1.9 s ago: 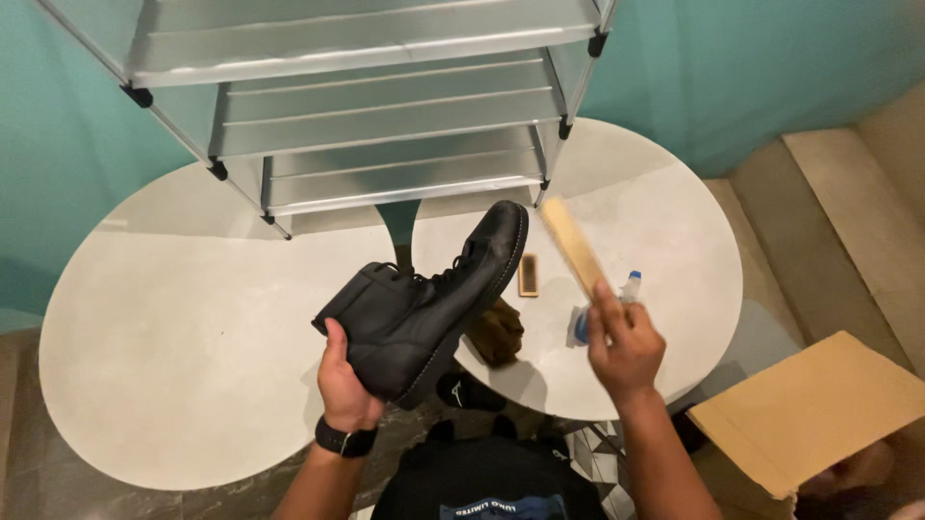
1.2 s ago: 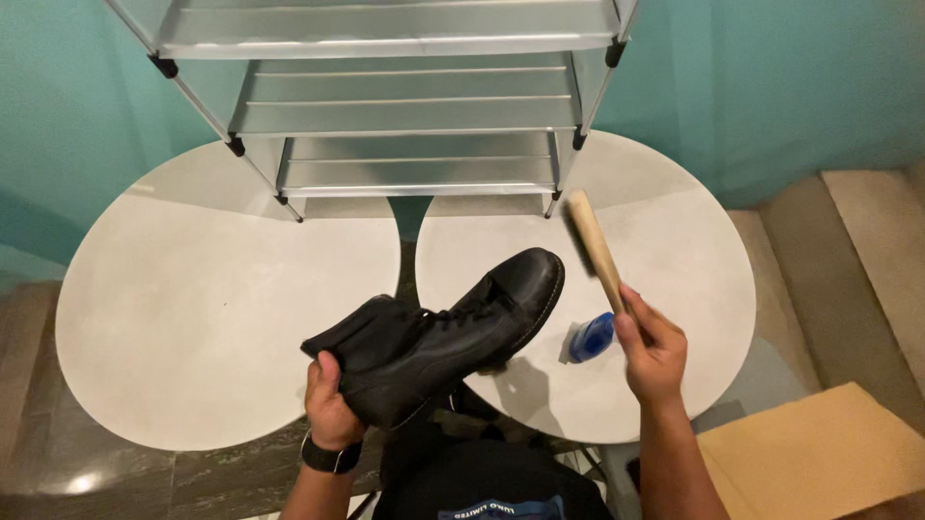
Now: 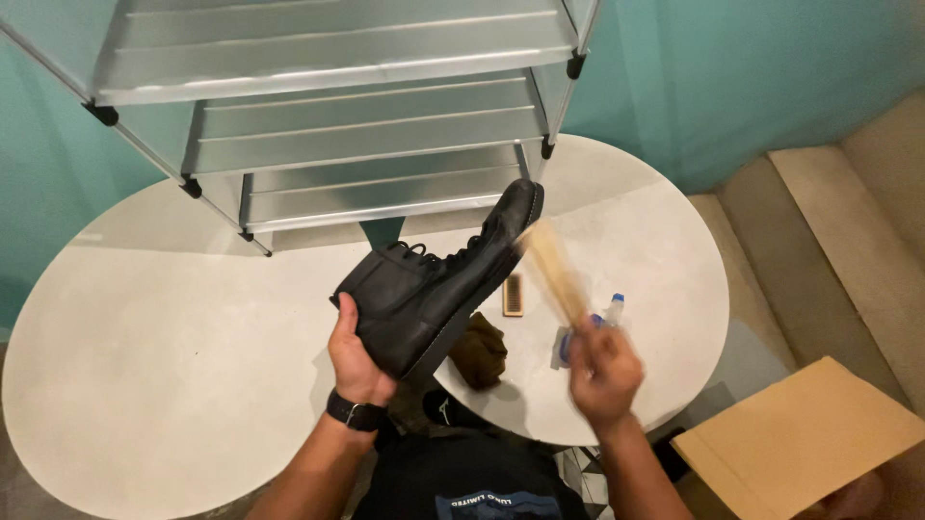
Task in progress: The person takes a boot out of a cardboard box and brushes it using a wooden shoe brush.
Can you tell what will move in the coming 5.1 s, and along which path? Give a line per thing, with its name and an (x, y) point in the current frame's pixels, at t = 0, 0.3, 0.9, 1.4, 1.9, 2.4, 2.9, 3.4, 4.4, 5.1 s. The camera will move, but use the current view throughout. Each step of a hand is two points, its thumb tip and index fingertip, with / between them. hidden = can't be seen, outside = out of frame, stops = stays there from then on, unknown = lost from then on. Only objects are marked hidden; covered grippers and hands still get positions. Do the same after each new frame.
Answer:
black leather boot: (437, 292) (432, 286) (427, 290) (418, 309) (424, 320) (424, 322) (426, 320) (428, 322) (424, 330) (413, 308)
long wooden shoe brush: (558, 277) (563, 269) (448, 354) (563, 248) (577, 257) (589, 269) (587, 267) (589, 260) (548, 295) (464, 354)
left hand: (341, 292)/(385, 270) (342, 287)/(383, 270) (341, 290)/(383, 277) (328, 298)/(377, 284) (325, 302)/(380, 287) (332, 304)/(384, 289) (333, 306)/(382, 291) (329, 310)/(380, 291) stops
right hand: (572, 331)/(580, 304) (577, 321)/(582, 301) (505, 374)/(503, 373) (579, 302)/(584, 277) (593, 309)/(600, 284) (605, 326)/(614, 294) (605, 325)/(620, 295) (613, 325)/(624, 294) (581, 348)/(584, 314) (518, 371)/(515, 354)

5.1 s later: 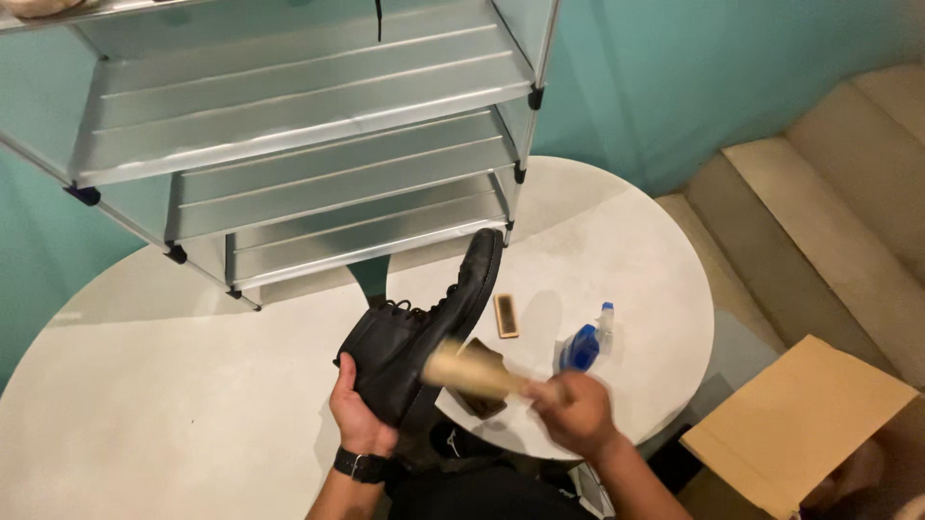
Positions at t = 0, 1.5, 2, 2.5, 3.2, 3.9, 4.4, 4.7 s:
black leather boot: (422, 337) (438, 347) (439, 346) (445, 355) (443, 361) (458, 348) (460, 347) (454, 353)
long wooden shoe brush: (480, 376) (549, 282) (563, 248) (576, 256) (583, 267) (609, 276) (568, 306) (556, 322)
left hand: (343, 351)/(381, 328) (343, 353)/(387, 326) (343, 355)/(388, 329) (333, 362)/(378, 332) (356, 375)/(378, 347) (350, 372)/(392, 333) (359, 380)/(398, 341) (355, 387)/(394, 345)
right hand: (535, 386)/(531, 369) (576, 311)/(577, 272) (574, 298)/(576, 258) (596, 303)/(598, 266) (598, 317)/(602, 281) (621, 316)/(627, 281) (593, 334)/(591, 308) (585, 343)/(582, 319)

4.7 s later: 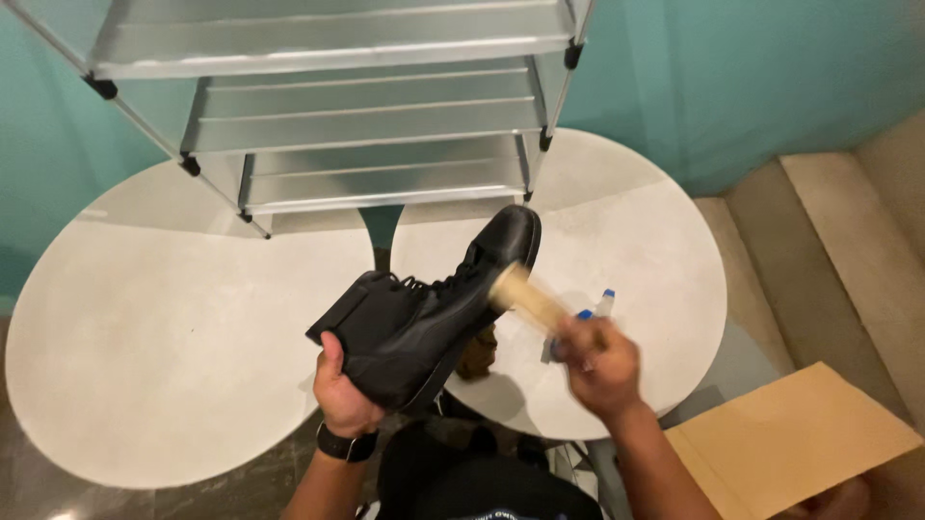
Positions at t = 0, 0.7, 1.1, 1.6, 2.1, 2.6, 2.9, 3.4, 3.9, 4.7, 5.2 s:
black leather boot: (428, 318) (373, 305) (338, 301) (347, 304) (355, 315) (345, 331) (333, 336) (336, 320) (347, 305) (364, 300) (371, 297)
long wooden shoe brush: (536, 306) (478, 283) (440, 263) (356, 381) (419, 357) (516, 237) (505, 245) (458, 286) (460, 289) (546, 225) (539, 225)
left hand: (321, 331)/(370, 299) (275, 317)/(322, 292) (246, 313)/(294, 287) (247, 314)/(300, 290) (238, 324)/(294, 294) (231, 335)/(289, 307) (214, 338)/(277, 309) (224, 318)/(282, 292) (247, 301)/(299, 279) (248, 299)/(298, 275) (251, 293)/(307, 269)
right hand: (562, 334)/(563, 308) (491, 324)/(490, 305) (476, 308)/(465, 277) (412, 387)/(390, 368) (452, 365)/(441, 366) (530, 298)/(532, 262) (520, 304)/(522, 271) (483, 327)/(481, 294) (478, 322)/(474, 301) (545, 280)/(553, 248) (551, 285)/(559, 250)

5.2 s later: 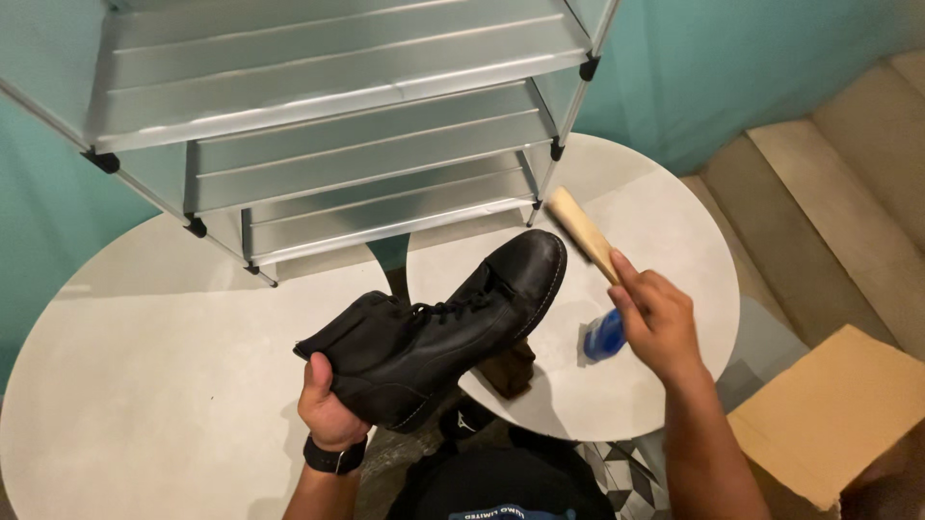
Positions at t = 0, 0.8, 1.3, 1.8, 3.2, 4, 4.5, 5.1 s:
long wooden shoe brush: (588, 238) (605, 281) (526, 343) (534, 287) (600, 264) (481, 380) (550, 285) (554, 296)
left hand: (311, 354)/(360, 318) (326, 355)/(370, 322) (335, 337)/(379, 308) (332, 334)/(371, 305) (322, 354)/(373, 322) (351, 351)/(380, 330) (383, 402)/(382, 358) (363, 427)/(363, 373)
right hand: (611, 295)/(614, 260) (616, 320)/(621, 287) (571, 351)/(560, 340) (562, 319)/(559, 295) (614, 306)/(620, 273) (538, 376)/(531, 360) (567, 332)/(570, 310) (592, 326)/(600, 298)

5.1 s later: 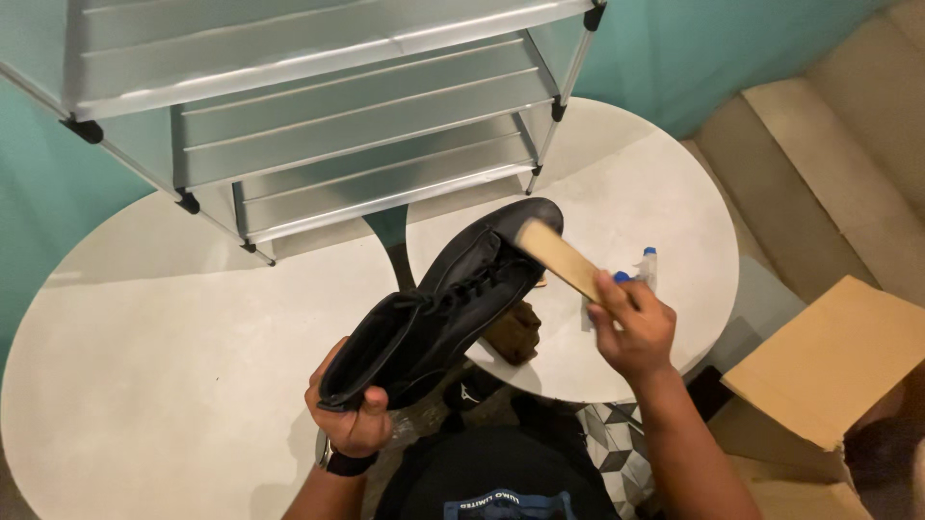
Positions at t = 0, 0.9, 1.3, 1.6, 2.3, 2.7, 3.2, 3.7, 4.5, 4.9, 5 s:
black leather boot: (441, 309) (423, 307) (413, 304) (426, 306) (486, 294) (473, 319) (436, 293) (417, 288) (472, 312) (486, 340) (492, 343)
long wooden shoe brush: (564, 261) (543, 275) (575, 263) (600, 229) (463, 326) (482, 296) (561, 252) (515, 322) (509, 320) (508, 323) (491, 308)
left hand: (382, 392)/(377, 341) (347, 360)/(349, 315) (341, 356)/(348, 314) (343, 345)/(359, 314) (379, 303)/(418, 311) (371, 300)/(423, 285) (345, 322)/(394, 284) (330, 340)/(376, 290) (390, 290)/(446, 287) (406, 290)/(462, 287) (410, 292)/(466, 288)
right hand: (603, 290)/(611, 260) (571, 304)/(571, 295) (588, 304)/(593, 295) (611, 278)/(625, 247) (507, 365)/(495, 330) (517, 344)/(510, 305) (577, 305)/(589, 273) (548, 345)/(552, 323) (548, 311)/(544, 277) (554, 303)/(543, 269) (541, 316)/(524, 282)

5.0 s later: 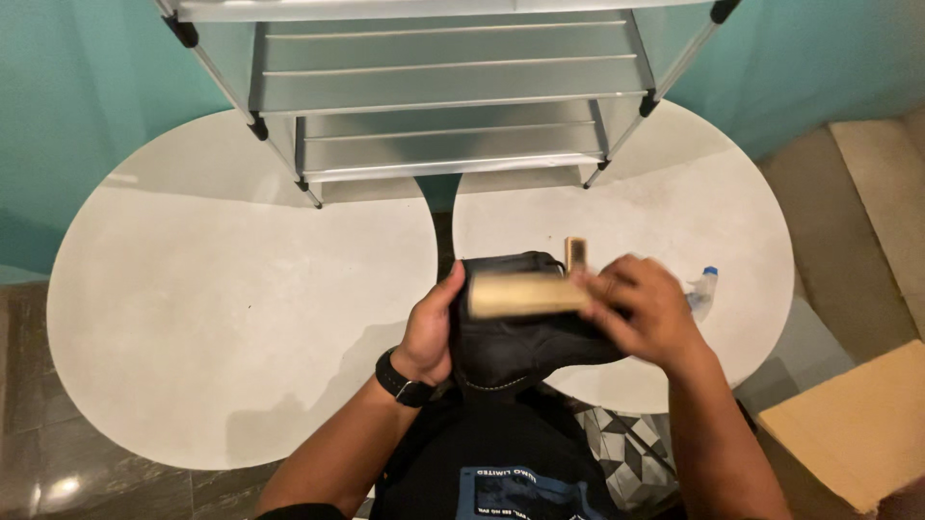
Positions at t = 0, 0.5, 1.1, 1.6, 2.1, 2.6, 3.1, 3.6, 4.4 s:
black leather boot: (526, 329) (532, 325) (532, 327) (518, 318) (496, 272) (465, 265) (462, 264) (488, 273) (500, 302)
long wooden shoe brush: (532, 295) (582, 228) (559, 235) (527, 305) (536, 298) (618, 249) (530, 304) (493, 359) (535, 266)
left hand: (454, 264)/(508, 271) (446, 266)/(502, 273) (451, 277)/(503, 287) (422, 280)/(484, 279) (400, 309)/(451, 278) (387, 332)/(419, 281) (348, 287)/(404, 252) (396, 272)/(450, 254) (413, 287)/(463, 277)
right hand: (580, 312)/(572, 275) (613, 274)/(617, 236) (592, 290)/(594, 254) (578, 317)/(584, 283) (573, 328)/(577, 303) (626, 301)/(648, 277) (568, 339)/(580, 350) (539, 366)/(537, 340) (551, 331)/(553, 287)

